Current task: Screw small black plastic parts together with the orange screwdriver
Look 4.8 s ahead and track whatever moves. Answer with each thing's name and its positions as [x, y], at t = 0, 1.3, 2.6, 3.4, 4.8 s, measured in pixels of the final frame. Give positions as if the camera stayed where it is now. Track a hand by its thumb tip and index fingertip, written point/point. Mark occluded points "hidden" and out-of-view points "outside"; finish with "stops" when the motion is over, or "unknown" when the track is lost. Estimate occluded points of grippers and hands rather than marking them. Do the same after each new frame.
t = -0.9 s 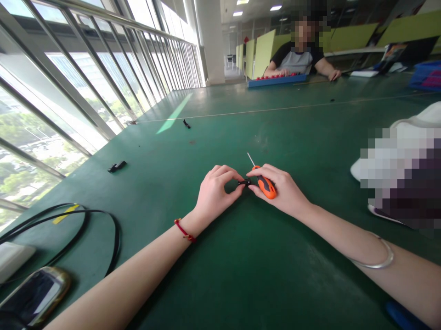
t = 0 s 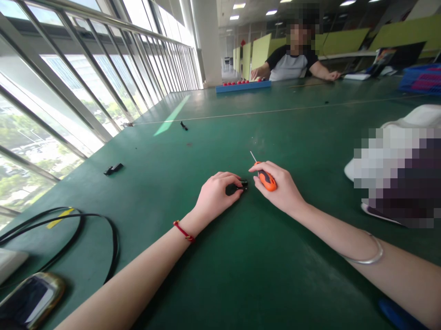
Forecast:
orange and black screwdriver: [264, 176] [263, 180] [262, 181] [285, 183] [291, 195]
small black plastic assembly: [237, 187] [119, 183] [122, 181] [233, 172] [239, 180]
left hand: [239, 191]/[242, 190] [121, 180]/[114, 182] [127, 179]/[118, 183] [235, 176]/[237, 173] [241, 182]/[246, 180]
right hand: [257, 179]/[251, 174] [256, 185]/[249, 181] [252, 187]/[248, 182] [275, 185]/[277, 177] [275, 192]/[278, 193]

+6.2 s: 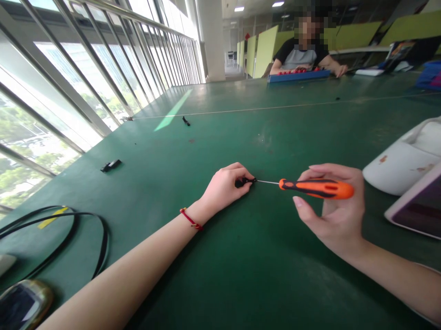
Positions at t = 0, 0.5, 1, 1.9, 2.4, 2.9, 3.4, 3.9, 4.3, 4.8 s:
orange and black screwdriver: [307, 187] [308, 203] [307, 193] [308, 203] [306, 191] [308, 205] [306, 198] [309, 198] [306, 204] [305, 190]
right hand: [292, 198]/[310, 174] [290, 198]/[297, 185] [295, 198]/[303, 181] [291, 200]/[294, 189] [295, 199]/[307, 179] [291, 202]/[299, 182] [293, 199]/[301, 182] [293, 201]/[304, 178] [295, 202]/[295, 186] [295, 201]/[306, 178]

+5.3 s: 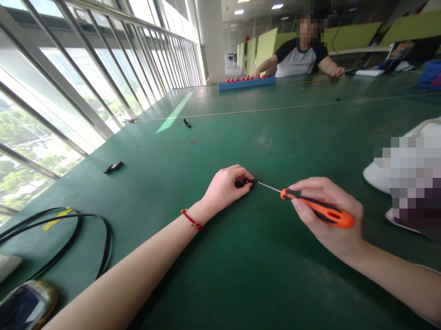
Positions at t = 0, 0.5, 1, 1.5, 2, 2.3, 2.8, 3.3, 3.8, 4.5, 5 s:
orange and black screwdriver: [308, 204] [309, 199] [308, 200] [308, 206] [305, 197] [307, 197] [309, 204] [305, 190] [308, 204] [306, 199] [308, 206]
right hand: [291, 201]/[294, 189] [292, 202]/[304, 179] [294, 199]/[301, 178] [292, 202]/[301, 180] [293, 201]/[301, 183] [294, 200]/[302, 182] [293, 199]/[301, 179] [295, 200]/[306, 179] [291, 200]/[294, 185] [292, 200]/[301, 180] [292, 199]/[296, 184]

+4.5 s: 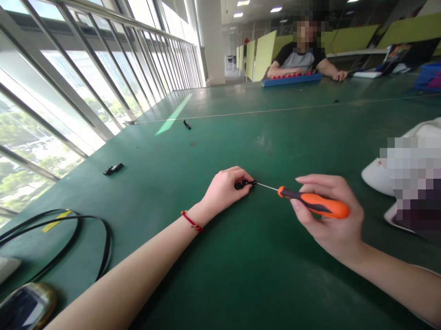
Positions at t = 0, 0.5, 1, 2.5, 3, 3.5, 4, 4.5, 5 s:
orange and black screwdriver: [304, 200] [307, 207] [307, 200] [306, 196] [308, 202] [305, 202] [307, 206] [307, 202] [306, 209]
right hand: [291, 201]/[299, 182] [290, 201]/[294, 185] [291, 200]/[295, 188] [291, 193]/[293, 191] [291, 198]/[294, 199] [290, 200]/[293, 200] [290, 200]/[298, 183] stops

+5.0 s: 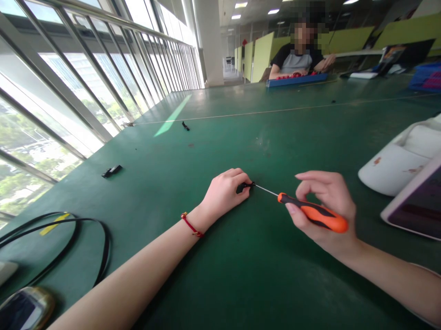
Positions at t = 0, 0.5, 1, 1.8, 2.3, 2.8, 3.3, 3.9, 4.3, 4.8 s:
orange and black screwdriver: [303, 209] [300, 194] [304, 209] [302, 196] [309, 207] [287, 165] [264, 179] [264, 181] stops
right hand: [286, 203]/[294, 185] [289, 204]/[299, 183] [284, 204]/[286, 195] [288, 201]/[296, 181] [289, 199]/[286, 194] [271, 167]/[270, 170] [254, 186]/[253, 182] stops

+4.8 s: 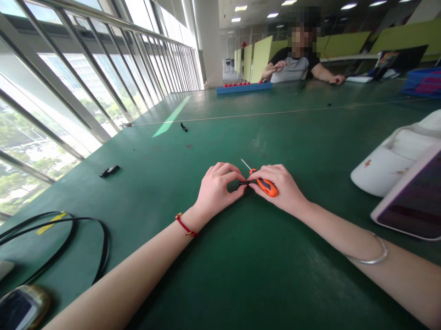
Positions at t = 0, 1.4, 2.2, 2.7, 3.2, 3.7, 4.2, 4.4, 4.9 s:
small black plastic assembly: [243, 183] [132, 187] [131, 187] [132, 187] [135, 185] [242, 187] stops
left hand: [243, 185]/[243, 183] [136, 189]/[128, 192] [128, 190]/[122, 188] [128, 190]/[123, 189] [137, 186]/[131, 185] [246, 189]/[247, 188] stops

